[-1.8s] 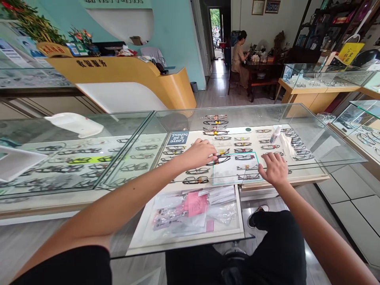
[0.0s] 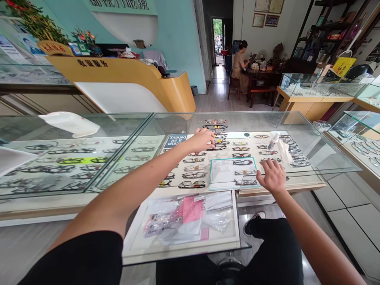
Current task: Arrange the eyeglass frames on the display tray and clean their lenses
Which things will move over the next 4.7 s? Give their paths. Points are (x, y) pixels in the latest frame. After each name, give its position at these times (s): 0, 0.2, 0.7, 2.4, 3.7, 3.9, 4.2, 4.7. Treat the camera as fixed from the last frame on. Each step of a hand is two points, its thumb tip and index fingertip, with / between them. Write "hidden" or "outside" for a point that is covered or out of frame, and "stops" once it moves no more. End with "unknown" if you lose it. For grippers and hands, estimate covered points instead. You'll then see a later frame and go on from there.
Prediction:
thin dark eyeglasses with yellow tag: hidden hidden hidden hidden (183, 126) (187, 122) (191, 121) (190, 123)
left hand: (215, 146)/(212, 148) (217, 146)/(212, 149) (215, 146)/(212, 147) (232, 159)/(226, 151) (187, 127)/(184, 135) (192, 123)/(191, 129) (195, 122)/(194, 129) (193, 128)/(192, 125)

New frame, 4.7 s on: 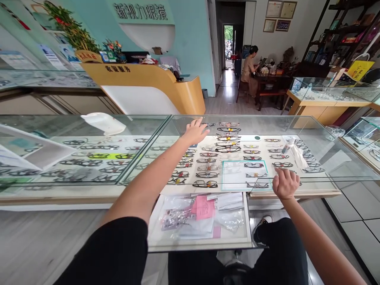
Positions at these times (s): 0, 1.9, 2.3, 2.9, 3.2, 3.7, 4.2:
left hand: (208, 130)/(207, 127) (173, 170)/(168, 158) (176, 169)/(170, 157) (179, 167)/(174, 156) (181, 161)/(179, 152) (175, 148)/(174, 147) (175, 147)/(174, 146)

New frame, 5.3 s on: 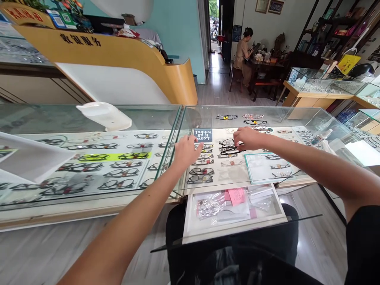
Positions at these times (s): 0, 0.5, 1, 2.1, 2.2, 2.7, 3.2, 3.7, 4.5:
thin-rimmed eyeglasses: (231, 163) (231, 163) (231, 163) (228, 161) (228, 162) (224, 211) (228, 128) (227, 132) (228, 133)
right hand: (237, 148)/(237, 148) (234, 148)/(234, 148) (221, 196)/(217, 194) (225, 165)/(225, 159) (226, 165)/(226, 160) (233, 212)/(235, 213) (232, 130)/(233, 132) (230, 135)/(231, 136) (231, 137)/(231, 136)

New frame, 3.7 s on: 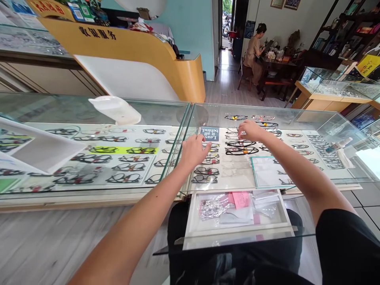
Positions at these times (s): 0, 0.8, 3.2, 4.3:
dark eyeglasses with red tag: hidden hidden (213, 175) (236, 124)
right hand: (238, 136)/(239, 138) (239, 138)/(239, 138) (216, 186)/(213, 182) (239, 124)/(239, 128)

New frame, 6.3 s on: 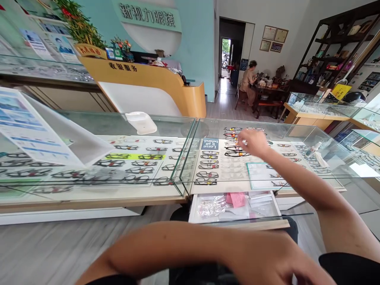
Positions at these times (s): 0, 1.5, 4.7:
bunch of round black eyeglasses: (207, 179) (200, 198) (208, 153)
dark eyeglasses with orange tag: (208, 165) (208, 165) (202, 184)
left hand: outside (179, 149)/(171, 145) (178, 149)/(170, 145)
right hand: (239, 138)/(237, 140) (207, 199)/(208, 202) (204, 185)/(206, 184)

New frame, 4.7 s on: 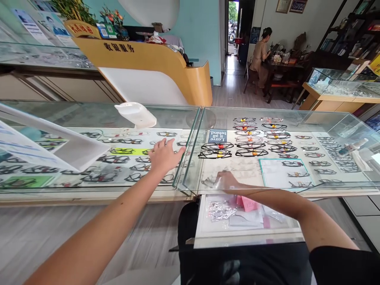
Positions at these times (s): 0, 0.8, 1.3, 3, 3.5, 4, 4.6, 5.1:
dark eyeglasses with orange tag: (211, 181) (211, 134) (213, 138) (217, 137) stops
slim dark eyeglasses: hidden hidden hidden hidden hidden (212, 202) (214, 123) (215, 125)
right hand: (213, 184)/(215, 182) (215, 130)/(219, 136) (215, 135)/(219, 137) unknown

